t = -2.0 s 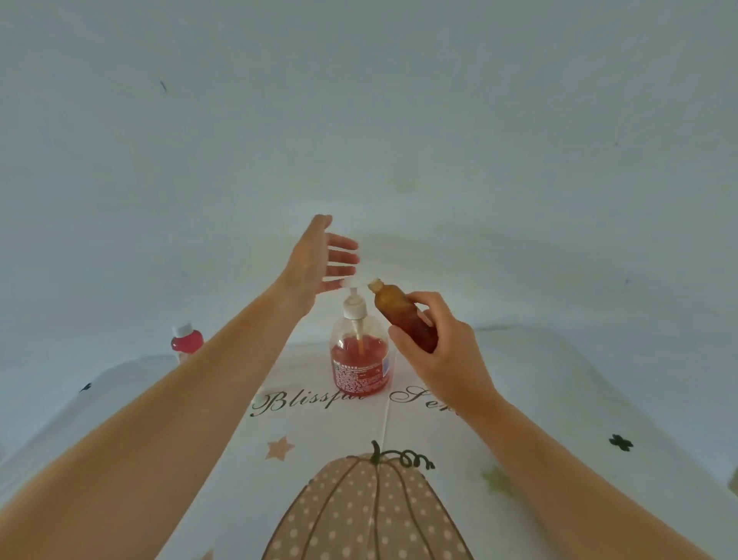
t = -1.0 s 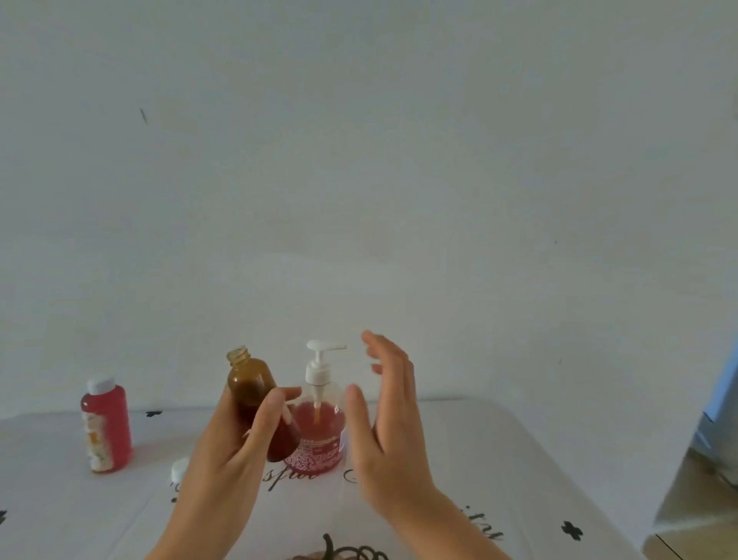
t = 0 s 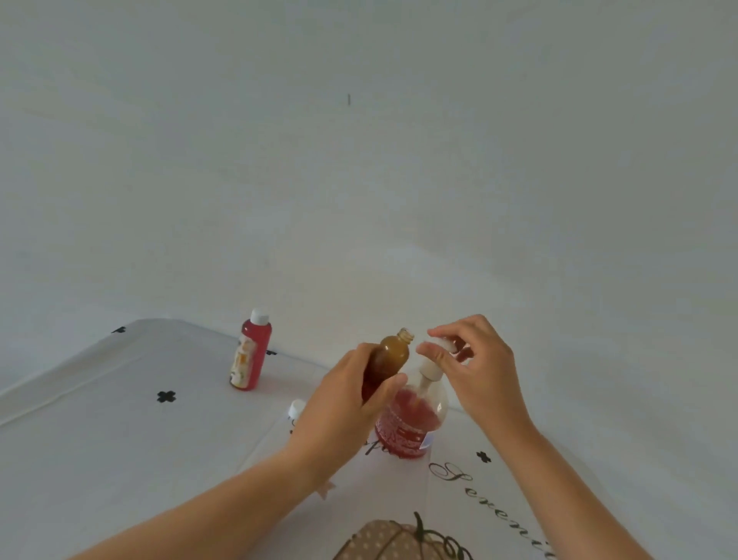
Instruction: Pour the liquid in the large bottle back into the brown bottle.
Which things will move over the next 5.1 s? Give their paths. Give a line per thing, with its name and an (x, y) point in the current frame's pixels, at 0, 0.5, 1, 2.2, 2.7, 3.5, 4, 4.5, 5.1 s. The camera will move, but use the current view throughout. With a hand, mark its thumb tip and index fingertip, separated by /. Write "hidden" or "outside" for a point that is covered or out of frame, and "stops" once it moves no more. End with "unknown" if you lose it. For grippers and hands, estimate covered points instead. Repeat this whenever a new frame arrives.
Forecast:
left hand: (404, 373)/(394, 365) (402, 377)/(387, 357) (401, 374)/(385, 347) (393, 379)/(374, 361) (396, 390)/(375, 372) (398, 390)/(377, 375) (396, 384)/(378, 371) (398, 381)/(378, 380) (400, 379)/(379, 380)
right hand: (422, 345)/(426, 336) (414, 320)/(398, 345) (406, 309)/(394, 350) (409, 328)/(412, 354) (402, 339)/(410, 357) (402, 332)/(407, 356) (400, 329)/(408, 357) (408, 322)/(413, 362) (421, 344)/(423, 356)

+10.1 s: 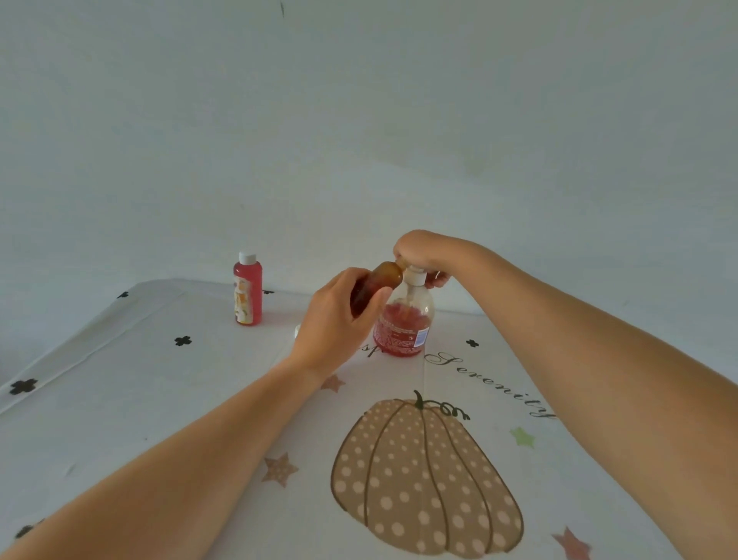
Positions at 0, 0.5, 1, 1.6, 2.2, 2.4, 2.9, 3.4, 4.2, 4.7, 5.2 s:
large clear pump bottle: (405, 319) (404, 319) (404, 317) (404, 318) (405, 318) (401, 318) (415, 318) (428, 325) (434, 328) stops
left hand: (383, 290)/(374, 285) (382, 287)/(376, 290) (384, 286)/(376, 281) (386, 287)/(374, 283) (387, 286)/(374, 278) (385, 283)/(374, 276) (386, 285)/(373, 278) (387, 291)/(370, 281) (386, 294)/(368, 282) (385, 298)/(366, 287) (386, 305)/(366, 293)
right hand: (409, 263)/(412, 272) (408, 260)/(410, 268) (404, 263)/(404, 271) (405, 263)/(407, 271) (397, 250)/(408, 265) (405, 223)/(404, 260) (417, 271)/(425, 236) (401, 287)/(405, 241) (408, 279)/(401, 243) (405, 280)/(397, 247) (403, 278)/(396, 258)

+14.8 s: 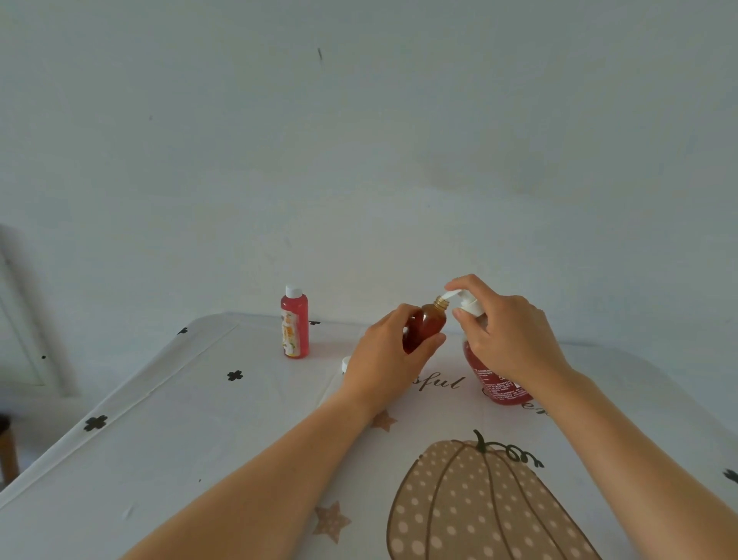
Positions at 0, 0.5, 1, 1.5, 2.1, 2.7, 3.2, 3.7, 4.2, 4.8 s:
right hand: (456, 306)/(448, 284) (454, 306)/(445, 276) (455, 304)/(447, 282) (457, 305)/(448, 284) (455, 303)/(447, 284) (454, 305)/(449, 284) (459, 308)/(453, 272) (460, 307)/(454, 283) (461, 304)/(457, 270) (464, 304)/(459, 272)

